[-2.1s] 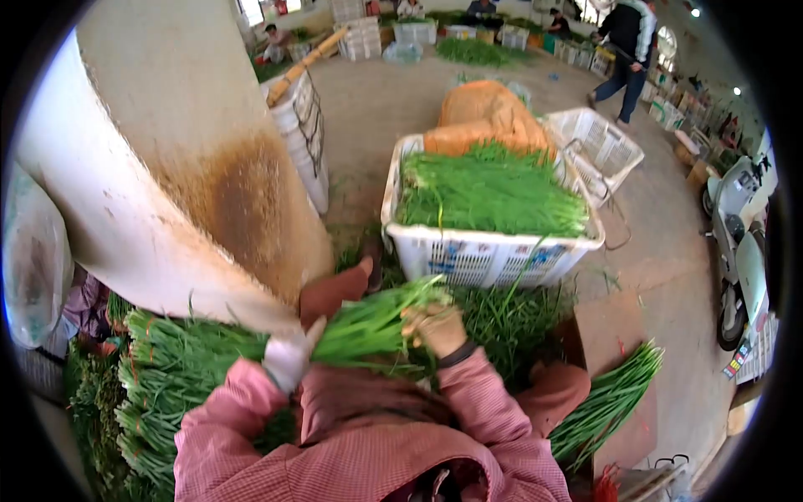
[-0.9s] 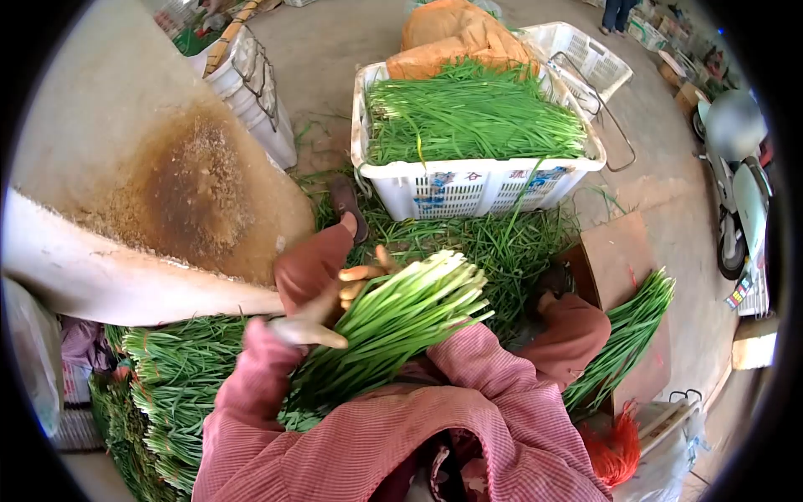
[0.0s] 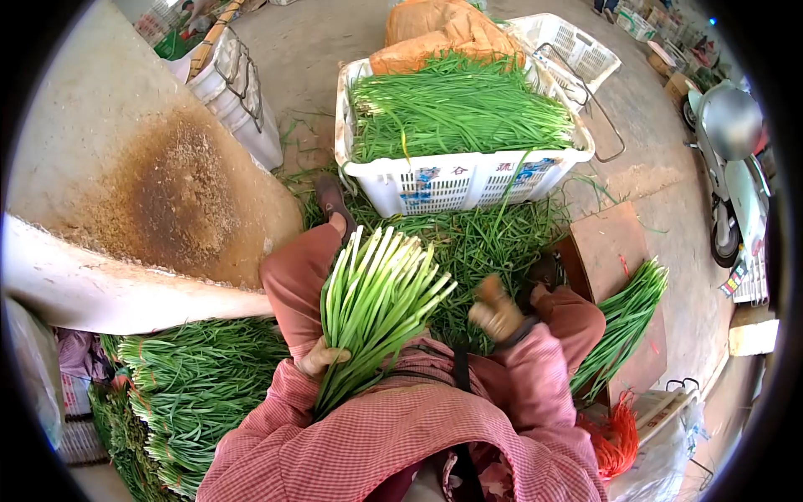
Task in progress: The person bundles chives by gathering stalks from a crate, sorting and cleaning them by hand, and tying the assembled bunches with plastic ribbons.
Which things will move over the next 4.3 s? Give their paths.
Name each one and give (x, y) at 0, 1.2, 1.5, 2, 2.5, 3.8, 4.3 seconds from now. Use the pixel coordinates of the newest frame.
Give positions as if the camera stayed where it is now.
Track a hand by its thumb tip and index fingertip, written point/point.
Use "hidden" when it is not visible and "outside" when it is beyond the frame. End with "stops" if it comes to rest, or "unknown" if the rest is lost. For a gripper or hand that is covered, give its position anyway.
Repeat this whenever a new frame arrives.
bunch of green chives: (364, 320) (385, 307) (393, 309) (393, 321) (394, 321) (379, 313) (378, 289)
left hand: (348, 355)/(361, 326) (382, 356)/(390, 320) (390, 353)/(396, 321) (396, 354)/(396, 316) (352, 355)/(391, 331) (377, 277)/(410, 268) (376, 260)/(431, 269)
right hand: (475, 311)/(483, 274) (484, 195)/(480, 184) (436, 262)/(430, 251) (401, 287)/(406, 268) (484, 162)/(458, 144) (406, 271)/(391, 233) (481, 162)/(466, 149)

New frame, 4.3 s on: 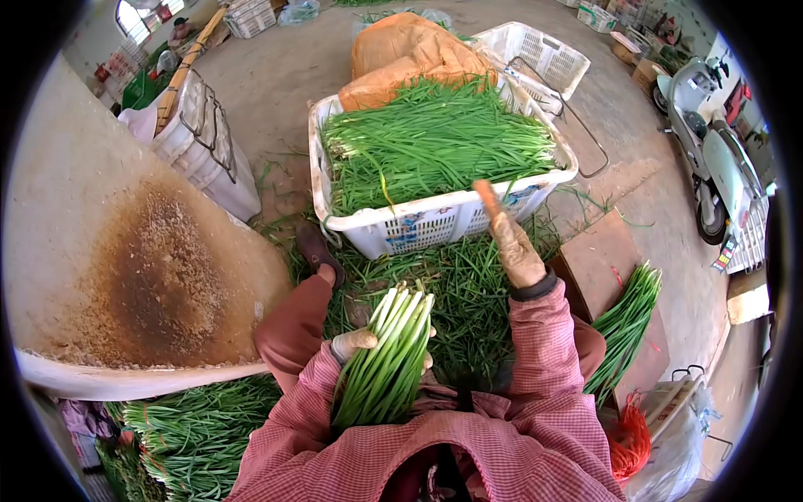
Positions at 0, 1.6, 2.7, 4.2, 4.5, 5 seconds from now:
bunch of green chives: (383, 364) (283, 343) (312, 367) (368, 413) (368, 425) (371, 423)
left hand: (377, 340)/(432, 332) (404, 404)/(422, 399) (289, 367)/(247, 316) (360, 462)/(351, 431) (361, 453)/(345, 427) (367, 451)/(344, 428)
right hand: (475, 225)/(454, 202) (475, 311)/(469, 299) (340, 405)/(366, 281) (419, 297)/(405, 292) (373, 397)/(364, 384) (393, 335)/(392, 352)

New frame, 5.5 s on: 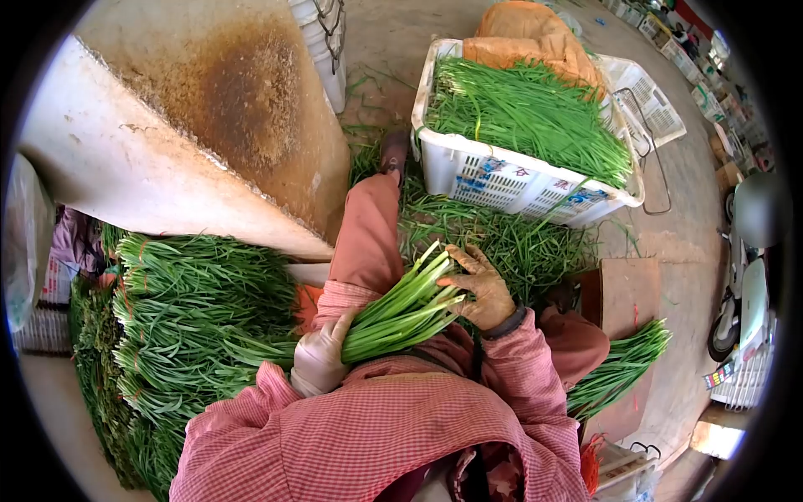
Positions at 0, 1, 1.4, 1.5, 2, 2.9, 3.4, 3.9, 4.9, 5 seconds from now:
bunch of green chives: (391, 320) (374, 277) (379, 270) (387, 269) (521, 251) (627, 367) (630, 356) (620, 353) hidden hidden
left hand: (359, 343)/(351, 308) (335, 350)/(372, 313) (338, 338)/(379, 311) (345, 337)/(384, 308) (480, 306)/(494, 254) (637, 369)/(643, 323) (605, 384)/(626, 339) (639, 288)/(648, 278) (611, 110)/(614, 103) (606, 104)/(608, 96)
right hand: (443, 308)/(441, 286) (468, 302)/(466, 263) (503, 269)/(494, 269) (554, 249)/(548, 245) (491, 268)/(514, 245) (636, 365)/(644, 378) (626, 362)/(628, 368) (627, 362)/(639, 386) (638, 292)/(657, 280) (627, 245)/(644, 228)

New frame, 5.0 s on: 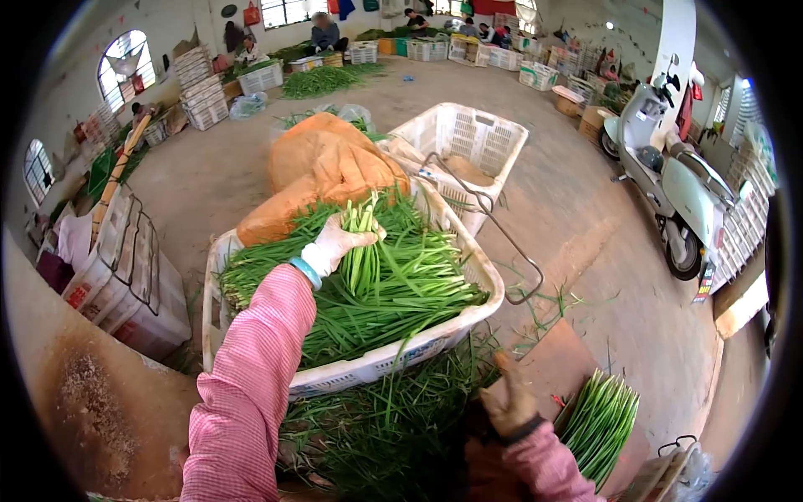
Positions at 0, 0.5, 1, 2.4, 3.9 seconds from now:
bunch of green chives: (364, 255) (137, 257) (114, 434) outside outside
left hand: (374, 238)/(374, 222) (86, 238)/(89, 210) (67, 400)/(63, 398) outside outside
right hand: (491, 394)/(506, 359) (411, 315)/(413, 285) (370, 442)/(411, 382) outside outside/(314, 499)

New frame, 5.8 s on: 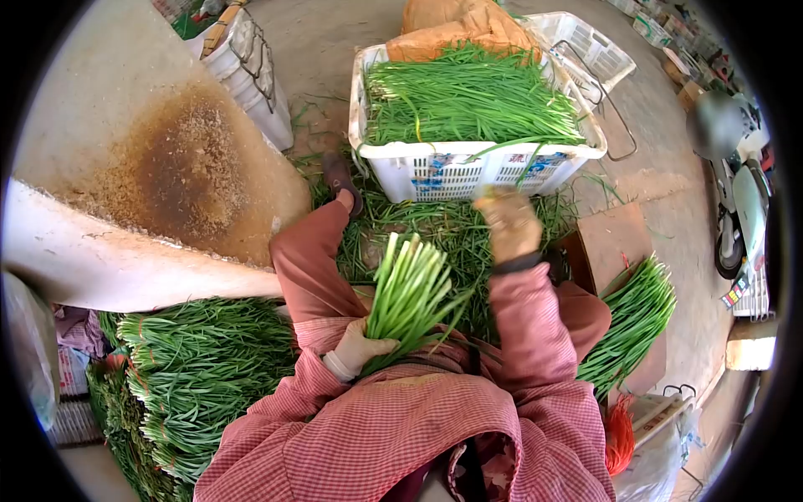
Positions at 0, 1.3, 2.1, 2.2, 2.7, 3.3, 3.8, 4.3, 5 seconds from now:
bunch of green chives: (401, 311) (389, 308) (398, 301) (405, 298) (410, 296) (410, 294) (398, 294) (379, 291) (394, 286)
left hand: (395, 345)/(397, 322) (387, 340)/(391, 316) (402, 340)/(429, 307) (409, 343)/(435, 313) (418, 334)/(431, 311) (416, 336)/(428, 306) (411, 327)/(413, 305) (388, 325)/(396, 299) (383, 313)/(384, 254)
right hand: (494, 202)/(494, 194) (458, 288)/(449, 296) (433, 264)/(420, 253) (437, 258)/(427, 246) (441, 276)/(440, 266) (568, 197)/(570, 187) (494, 214)/(486, 215) (595, 169)/(585, 166) (389, 243)/(381, 229)

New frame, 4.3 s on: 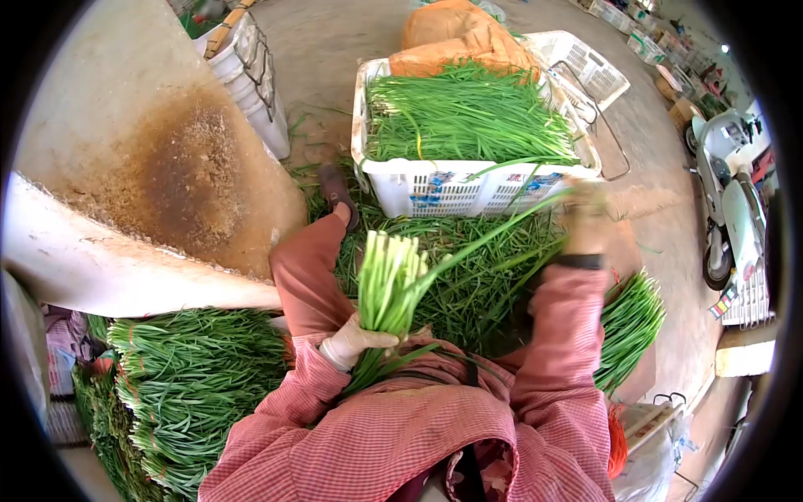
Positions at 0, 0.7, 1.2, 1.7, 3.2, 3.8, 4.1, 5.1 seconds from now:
bunch of green chives: (385, 307) (403, 303) (391, 312) (307, 227) (460, 253) (436, 275) (447, 301) (431, 287)
left hand: (395, 341)/(401, 315) (391, 330)/(391, 271) (416, 315)/(442, 291) (248, 179)/(243, 167) (342, 205)/(355, 204) (428, 250)/(436, 223) (466, 277)/(470, 248) (454, 271)/(457, 245)
right hand: (595, 193)/(585, 190) (402, 262)/(392, 247) (522, 165)/(467, 131) (555, 180)/(522, 167) (471, 265)/(469, 249) (434, 301)/(461, 251) (492, 275)/(502, 239) (557, 185)/(565, 171)

